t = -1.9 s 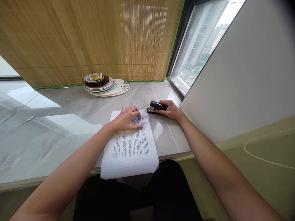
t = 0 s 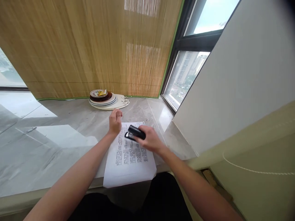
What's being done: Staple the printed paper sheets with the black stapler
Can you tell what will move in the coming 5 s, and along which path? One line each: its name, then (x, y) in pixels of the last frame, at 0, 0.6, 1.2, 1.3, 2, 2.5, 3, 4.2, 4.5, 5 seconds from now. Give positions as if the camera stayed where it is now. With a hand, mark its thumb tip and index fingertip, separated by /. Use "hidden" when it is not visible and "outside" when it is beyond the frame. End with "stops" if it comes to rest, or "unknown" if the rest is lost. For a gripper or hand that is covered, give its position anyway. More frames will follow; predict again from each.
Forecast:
black stapler: (136, 133) (121, 139) (121, 139) (121, 139) (139, 136) (140, 127) (138, 126) (138, 126) (138, 126) (141, 116)
printed paper sheets: (130, 153) (130, 153) (116, 154) (117, 154) (137, 146) stops
left hand: (119, 109)/(121, 117) (110, 108)/(105, 119) (95, 106)/(94, 119) (98, 106)/(97, 119) (134, 122)/(129, 128) (131, 120)/(130, 123) (126, 125)/(130, 119) (126, 117)/(128, 116) stops
right hand: (135, 136)/(142, 135) (147, 125)/(146, 122) (112, 127)/(106, 125) (113, 131)/(108, 131) (139, 141)/(138, 134) (140, 130)/(137, 121) (147, 122)/(148, 119) (147, 124)/(151, 121) (143, 122)/(145, 120) (141, 119)/(138, 115)

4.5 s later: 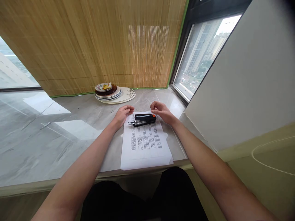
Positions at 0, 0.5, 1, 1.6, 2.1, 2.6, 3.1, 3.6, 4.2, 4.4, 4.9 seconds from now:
black stapler: (144, 119) (147, 109) (145, 111) (151, 105) (144, 119) (142, 121) (142, 121) (144, 121) (144, 121) (144, 120) (151, 109)
small strip of staples: hidden hidden hidden (131, 110) (133, 109) (134, 110) (135, 110) (145, 109) (157, 107) (161, 106) hidden
left hand: (131, 110)/(133, 109) (133, 111)/(134, 107) (133, 111)/(137, 108) (132, 110)/(135, 107) (135, 109)/(135, 108) (136, 111)/(135, 110) (136, 110)/(135, 112) (118, 110)/(118, 106) (118, 110)/(122, 109) (120, 107)/(123, 105) (133, 107)/(133, 109)
right hand: (150, 115)/(152, 112) (148, 112)/(144, 107) (149, 111)/(140, 110) (152, 107)/(148, 103) (143, 122)/(142, 118) (140, 119)/(133, 114) (140, 118)/(134, 111) (160, 106)/(157, 105) (158, 104)/(157, 104) (144, 118)/(142, 114) (149, 110)/(151, 107)

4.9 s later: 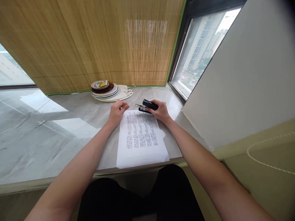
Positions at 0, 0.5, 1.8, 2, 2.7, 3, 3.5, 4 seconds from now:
black stapler: (148, 107) (146, 111) (145, 111) (145, 112) (145, 112) (146, 112) (145, 112) (147, 110)
left hand: (130, 105)/(129, 107) (136, 112)/(134, 110) (138, 114)/(136, 112) (138, 114)/(136, 111) (136, 111)/(136, 108) (136, 110)/(135, 108) (138, 114)/(137, 112) (137, 112)/(136, 112)
right hand: (146, 108)/(148, 105) (143, 113)/(144, 109) (143, 114)/(144, 110) (143, 114)/(144, 110) (143, 115)/(144, 110) (143, 114)/(144, 110) (143, 114)/(144, 111) (145, 112)/(146, 108)

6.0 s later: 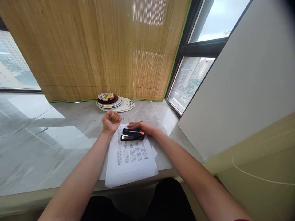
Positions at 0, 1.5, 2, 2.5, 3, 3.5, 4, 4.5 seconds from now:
black stapler: (132, 134) (161, 130) (160, 131) (159, 131) (159, 127) (162, 123) stops
printed paper sheets: (131, 154) (140, 151) (140, 150) (140, 150) (139, 150) (139, 150) (139, 150) (132, 150)
left hand: (110, 106)/(109, 119) (149, 142)/(157, 137) (149, 142)/(156, 137) (149, 142)/(156, 137) (148, 142)/(156, 137) (148, 142)/(154, 135) (148, 142)/(154, 139) (144, 138)/(148, 135)
right hand: (133, 132)/(128, 132) (160, 130)/(154, 123) (159, 130)/(152, 126) (159, 130)/(152, 127) (161, 126)/(156, 122) (160, 123)/(162, 122) stops

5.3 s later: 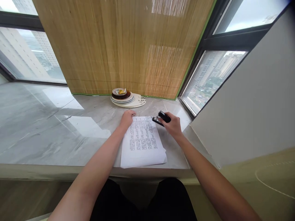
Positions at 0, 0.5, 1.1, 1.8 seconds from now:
black stapler: (162, 118) (140, 119) (144, 121) (141, 120)
left hand: (133, 115)/(137, 115) (127, 106)/(126, 105) (124, 108)/(125, 106) (120, 107)/(126, 103)
right hand: (158, 118)/(161, 116) (137, 120)/(139, 117) (151, 121)/(148, 117) (142, 124)/(139, 117)

